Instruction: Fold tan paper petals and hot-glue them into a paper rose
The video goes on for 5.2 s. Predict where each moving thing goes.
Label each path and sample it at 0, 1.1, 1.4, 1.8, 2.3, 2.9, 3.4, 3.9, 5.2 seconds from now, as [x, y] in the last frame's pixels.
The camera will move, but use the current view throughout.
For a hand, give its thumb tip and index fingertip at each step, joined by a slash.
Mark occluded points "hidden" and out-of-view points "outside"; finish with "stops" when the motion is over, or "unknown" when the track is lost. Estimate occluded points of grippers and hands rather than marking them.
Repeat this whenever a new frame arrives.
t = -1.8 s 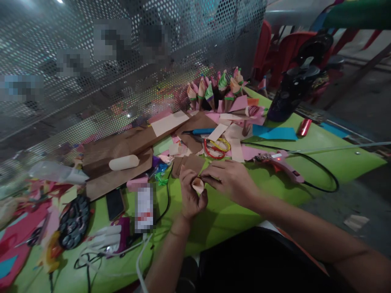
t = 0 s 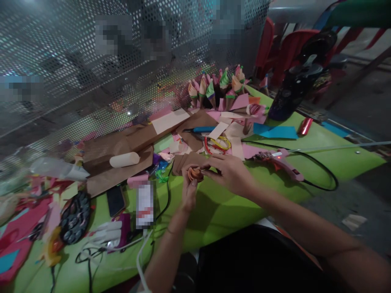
left hand: [195, 179]/[195, 169] [194, 174]/[192, 166] [194, 175]/[193, 166] [196, 175]/[194, 164] [202, 175]/[201, 167] [199, 175]/[204, 164] [198, 174]/[201, 163] stops
right hand: [203, 170]/[202, 171] [203, 172]/[200, 173] [203, 171]/[202, 173] [202, 170]/[195, 163] [200, 172]/[198, 173] [200, 170]/[193, 168] [203, 174]/[191, 165] [203, 174]/[192, 165] [204, 173]/[202, 175]

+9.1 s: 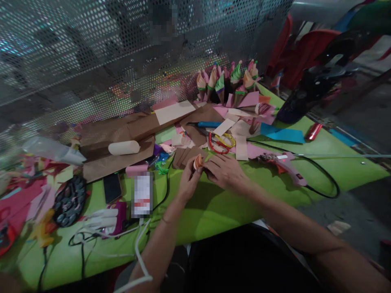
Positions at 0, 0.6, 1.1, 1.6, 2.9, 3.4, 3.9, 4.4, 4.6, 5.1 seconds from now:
yellow and black pencil: hidden hidden hidden [216, 169] [226, 171] stops
pink hot glue gun: [284, 164] [284, 164] [284, 164] [284, 164] [284, 160] [255, 165] [234, 171] [229, 171] stops
left hand: [201, 167]/[201, 157] [199, 165]/[201, 158] [198, 165]/[202, 160] [196, 165]/[199, 159] [191, 166]/[193, 155] [192, 167]/[194, 156] stops
right hand: [206, 168]/[203, 169] [207, 167]/[204, 167] [205, 168]/[202, 169] [207, 166]/[206, 167] [291, 172]/[285, 163] [251, 182]/[245, 180] [228, 181]/[226, 180] [224, 181]/[218, 175] stops

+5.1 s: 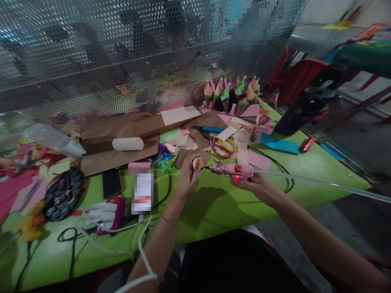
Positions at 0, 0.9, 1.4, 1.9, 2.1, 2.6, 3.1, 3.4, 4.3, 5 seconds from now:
yellow and black pencil: [231, 171] [231, 171] [231, 171] [231, 171] [231, 171] [219, 169] stops
pink hot glue gun: [236, 170] [234, 172] [251, 167] [271, 167] [273, 171] stops
right hand: [229, 181]/[222, 176] [228, 182]/[219, 175] [241, 176]/[238, 178] [271, 167]/[280, 174] [266, 162]/[266, 165] [208, 169]/[206, 170] stops

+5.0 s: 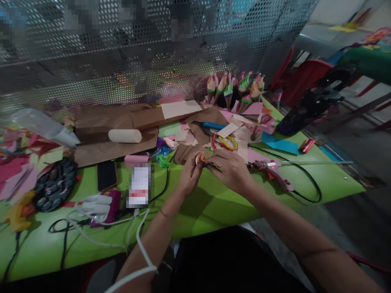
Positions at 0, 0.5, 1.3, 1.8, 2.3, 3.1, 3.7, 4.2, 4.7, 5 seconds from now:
yellow and black pencil: [216, 167] [216, 168] [216, 166] [216, 167] hidden hidden hidden hidden [222, 167] [230, 167]
right hand: [207, 163]/[205, 166] [207, 164]/[205, 167] [208, 165]/[204, 165] [207, 164]/[204, 166] [209, 164]/[205, 167] [209, 165]/[206, 168] [208, 166]/[206, 169] [209, 167]/[207, 170] [212, 164]/[207, 164] [213, 164]/[221, 165]

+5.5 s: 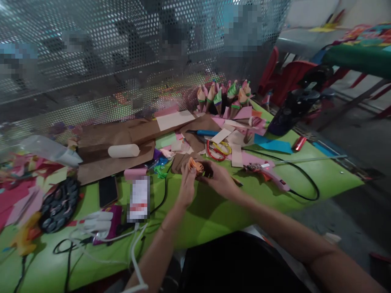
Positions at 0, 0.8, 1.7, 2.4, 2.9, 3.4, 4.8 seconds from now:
yellow and black pencil: [235, 181] [235, 181] [235, 181] [235, 181] [235, 181] [235, 181] [212, 176]
left hand: [194, 166]/[197, 159] [199, 174]/[201, 171] [199, 173]/[201, 170] [204, 174]/[202, 168] [199, 172]/[194, 161] [202, 177]/[199, 163] [201, 173]/[196, 167]
right hand: [196, 177]/[195, 165] [203, 174]/[203, 169] [204, 174]/[204, 170] [203, 175]/[203, 172] [201, 175]/[197, 169] [200, 177]/[194, 173] [207, 174]/[198, 171]

